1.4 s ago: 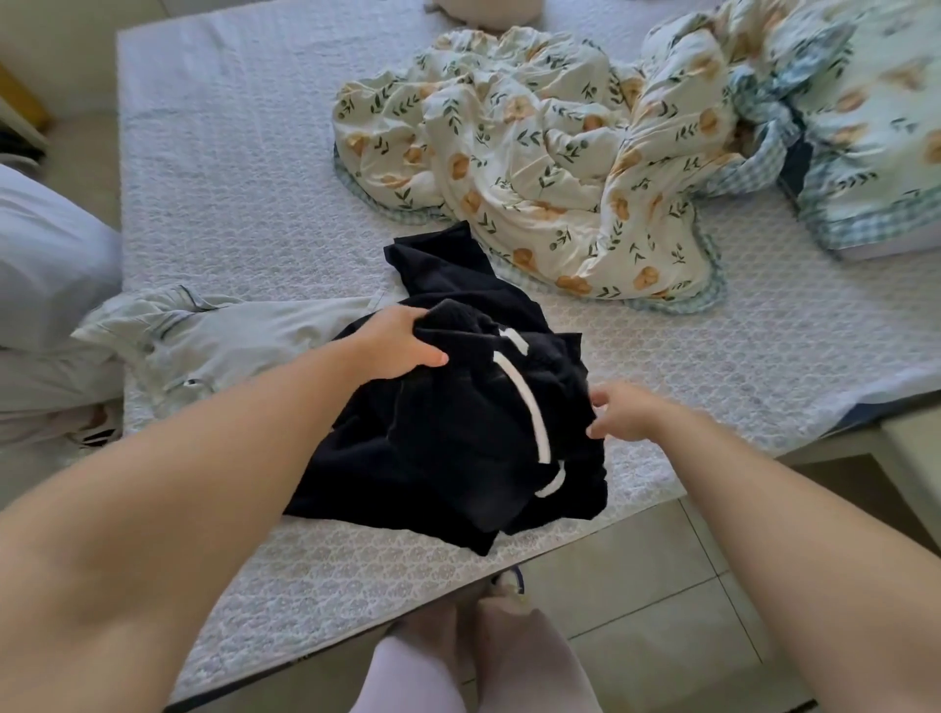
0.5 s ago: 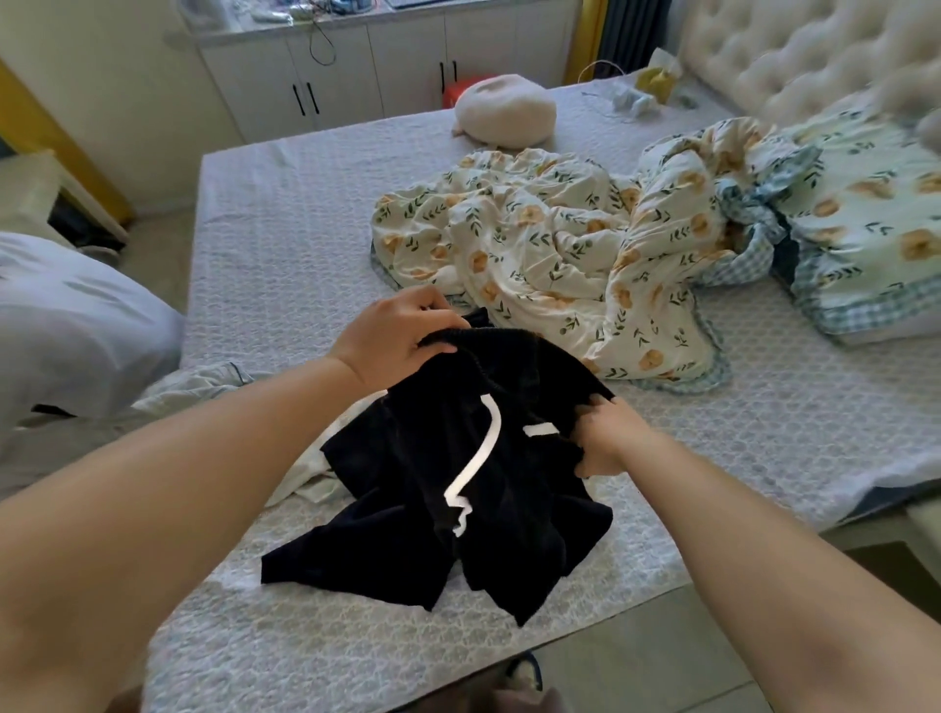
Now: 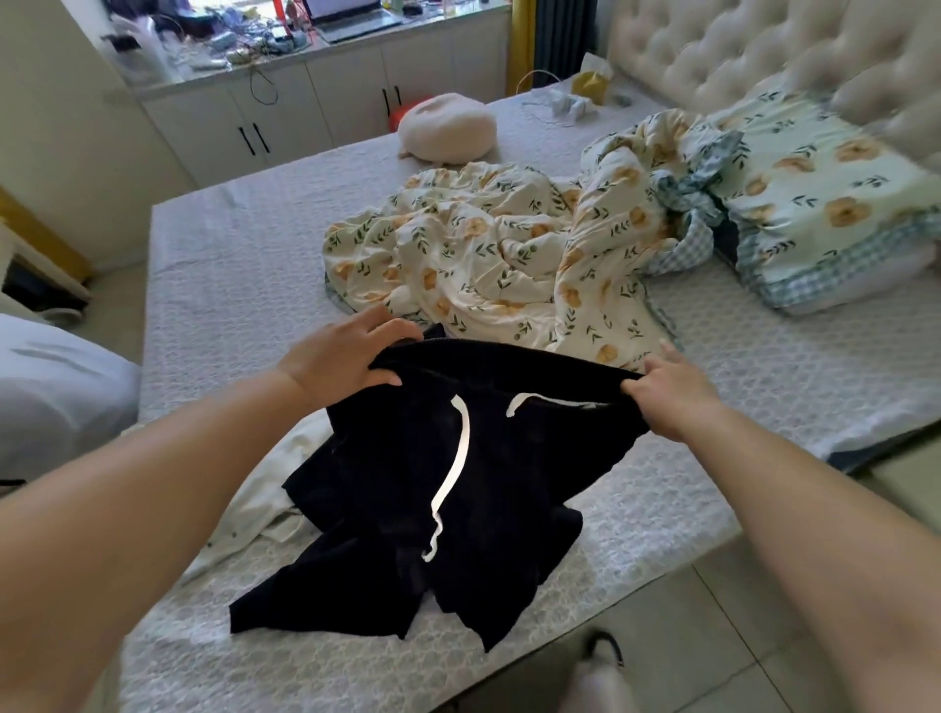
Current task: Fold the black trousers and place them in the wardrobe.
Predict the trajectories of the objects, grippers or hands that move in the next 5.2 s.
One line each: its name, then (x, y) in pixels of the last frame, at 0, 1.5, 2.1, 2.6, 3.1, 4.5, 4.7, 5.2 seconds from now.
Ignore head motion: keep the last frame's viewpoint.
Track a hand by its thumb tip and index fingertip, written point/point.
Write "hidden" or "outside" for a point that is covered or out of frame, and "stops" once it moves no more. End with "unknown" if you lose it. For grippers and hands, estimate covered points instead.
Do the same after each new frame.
black trousers with white drawstring: (478, 470) (626, 241) (600, 256) (618, 206) (638, 197) (599, 259) (613, 258) (604, 282)
left hand: (402, 379)/(418, 334) outside (449, 8)/(423, 27) outside outside (484, 44)/(479, 74) (571, 18)/(554, 29) (588, 84)/(559, 51)
right hand: (650, 393)/(628, 386) outside (848, 16)/(844, 5) outside outside (786, 4)/(787, 20) (690, 23)/(682, 16) (673, 6)/outside

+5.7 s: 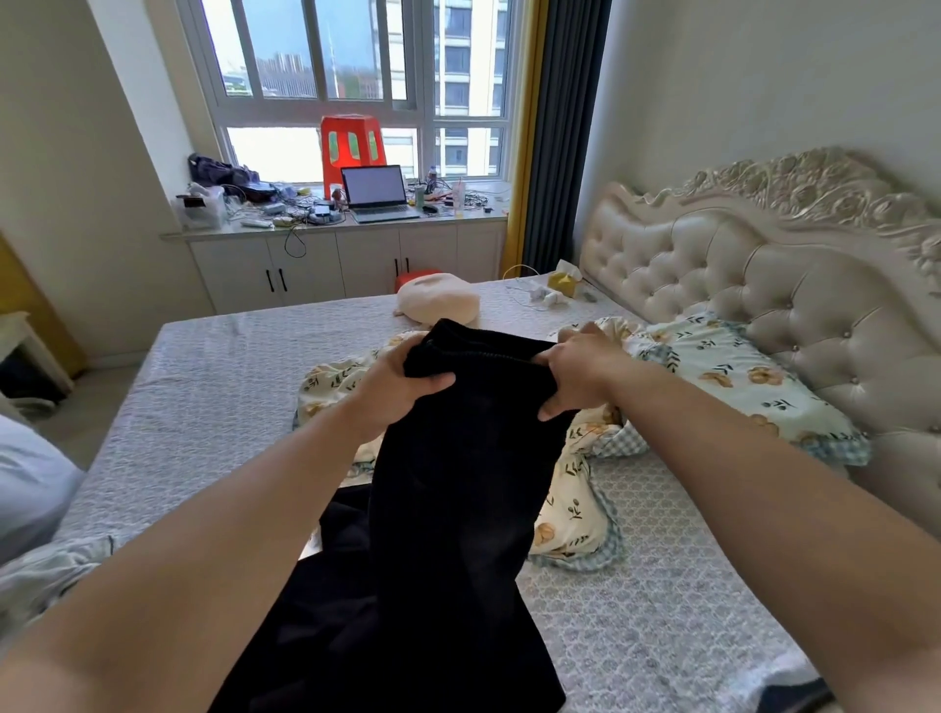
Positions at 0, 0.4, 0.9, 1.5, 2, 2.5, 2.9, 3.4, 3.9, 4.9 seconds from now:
black trousers with white drawstring: (463, 515) (484, 518) (485, 445) (554, 354) (489, 403) (476, 400) (502, 390) (480, 480) (477, 464) (498, 520)
left hand: (457, 377)/(455, 346) (449, 359)/(449, 300) (454, 213)/(372, 133) (494, 123)/(492, 116) (457, 159)/(482, 173) (379, 128)/(426, 140) (334, 93)/(342, 108) (396, 286)/(391, 297) (430, 361)/(392, 359) (486, 575)/(480, 582)
right hand: (532, 414)/(526, 362) (536, 380)/(541, 340) (562, 223)/(571, 212) outside (551, 397)/(551, 331) (536, 434)/(532, 422) (595, 323)/(582, 337) (542, 435)/(527, 434) (518, 409)/(536, 390) (537, 596)/(542, 593)

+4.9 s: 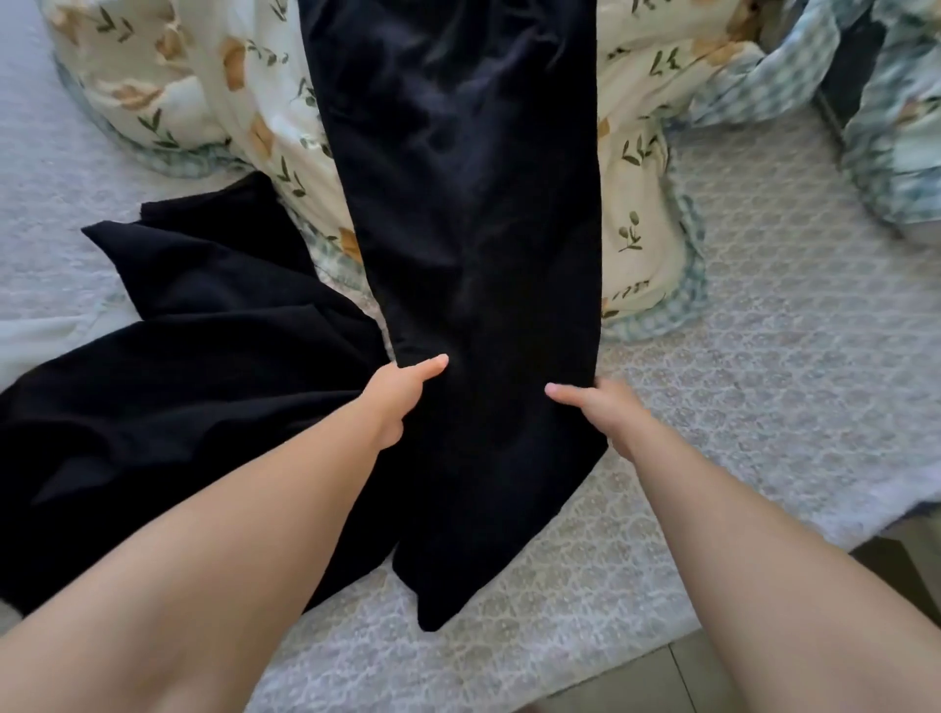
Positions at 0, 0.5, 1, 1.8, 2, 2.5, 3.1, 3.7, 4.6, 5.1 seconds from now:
black trousers with white drawstring: (478, 257) (496, 248) (489, 278) (500, 304) (500, 316) (506, 315) hidden hidden (475, 292) (458, 224)
left hand: (452, 359)/(444, 364) (442, 443)/(442, 449) (461, 549)/(450, 543) (460, 598)/(450, 609) (489, 587)/(488, 577) (471, 672)/(472, 652) unknown
right hand: (545, 391)/(554, 380) (590, 457)/(582, 428) (660, 517)/(668, 488) (647, 565)/(656, 580) (623, 561)/(629, 541) (665, 635)/(658, 647) unknown

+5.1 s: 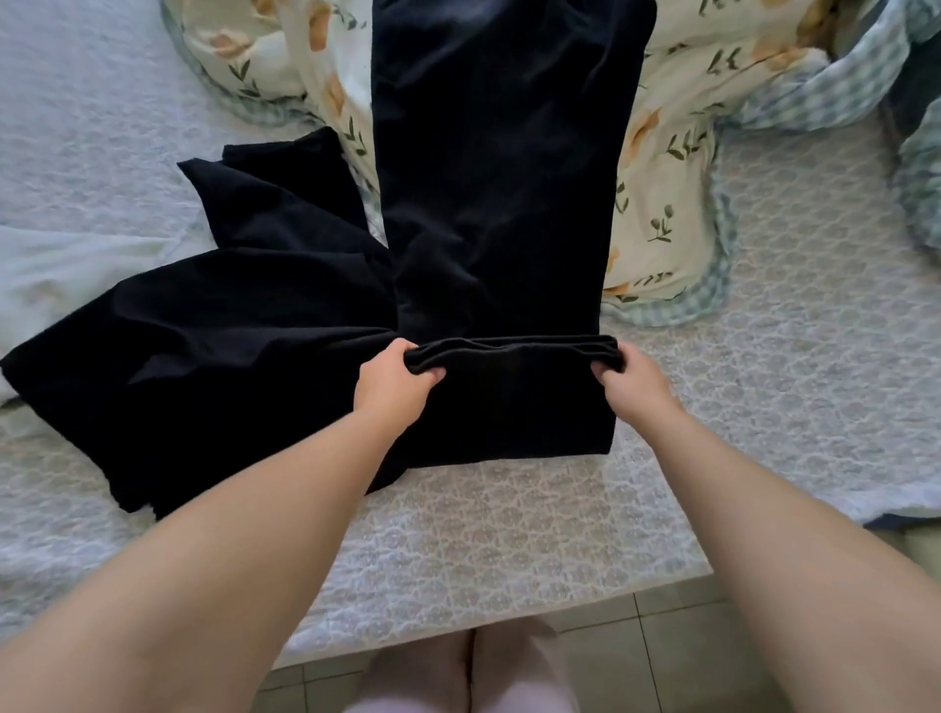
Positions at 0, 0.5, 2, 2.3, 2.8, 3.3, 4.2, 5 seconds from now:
black trousers with white drawstring: (500, 198) (498, 238) (506, 243) (516, 245) (519, 330) (514, 315) (516, 259) (511, 267)
left hand: (442, 363)/(426, 356) (434, 363)/(405, 355) (431, 434)/(463, 387) (434, 458)/(472, 416) (456, 616)/(478, 583) (471, 544)/(471, 542) (447, 389)/(431, 380) (439, 440)/(405, 445)
right hand: (595, 356)/(591, 353) (574, 381)/(575, 384) (604, 427)/(564, 378) (632, 455)/(582, 402) (649, 612)/(587, 561) (637, 527)/(627, 515) (599, 387)/(603, 376) (601, 420)/(605, 426)

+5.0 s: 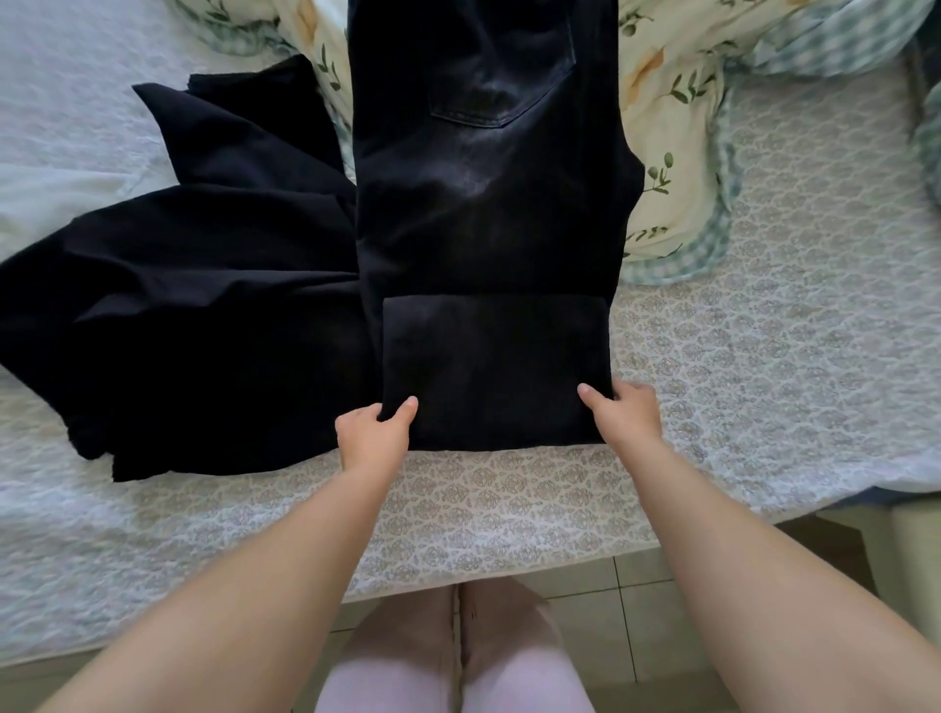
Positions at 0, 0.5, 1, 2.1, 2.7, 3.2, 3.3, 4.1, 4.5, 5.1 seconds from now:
black trousers with white drawstring: (493, 213) (485, 189) (486, 148) (490, 253) (469, 363) (466, 302) (466, 291) (467, 295) (469, 304) (469, 371)
left hand: (409, 395)/(375, 402) (381, 400)/(369, 324) (390, 363)/(377, 337) (373, 514)/(367, 472) (365, 609)/(359, 592) (374, 449)/(367, 433) (381, 394)/(372, 377) (389, 422)/(338, 383) (405, 466)/(424, 394) (405, 521)/(410, 518)
right hand: (582, 381)/(587, 390) (589, 397)/(586, 339) (633, 391)/(605, 312) (675, 511)/(656, 449) (635, 607)/(611, 562) (571, 424)/(581, 411) (568, 383)/(577, 377) (559, 407)/(600, 363) (575, 444)/(531, 387) (594, 509)/(549, 474)

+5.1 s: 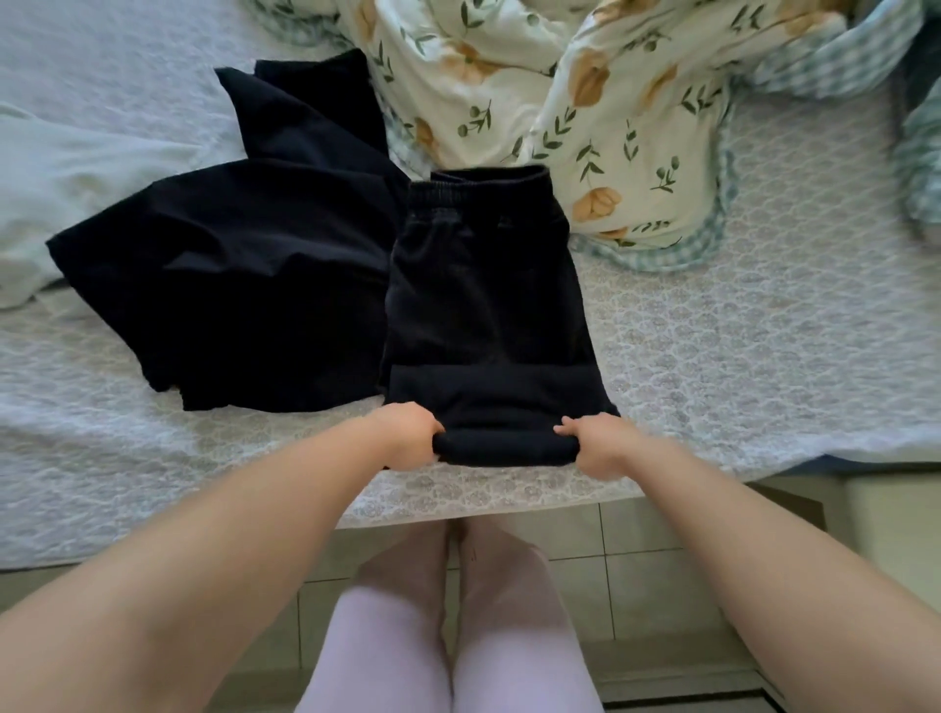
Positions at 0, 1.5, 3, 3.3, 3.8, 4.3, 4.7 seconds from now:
black trousers with white drawstring: (493, 331) (502, 376) (494, 361) (498, 372) (542, 364) (571, 396) (606, 566)
left hand: (434, 448)/(436, 450) (441, 312)/(436, 292) (435, 366)/(409, 389) (438, 376)/(433, 395) (447, 328)/(407, 339) (464, 295)/(422, 287) (528, 417)/(492, 366)
right hand: (591, 448)/(554, 422) (565, 315)/(567, 291) (552, 365)/(553, 378) (555, 383)/(559, 380) (606, 390)/(610, 381) (634, 460)/(652, 447) (658, 666)/(683, 649)

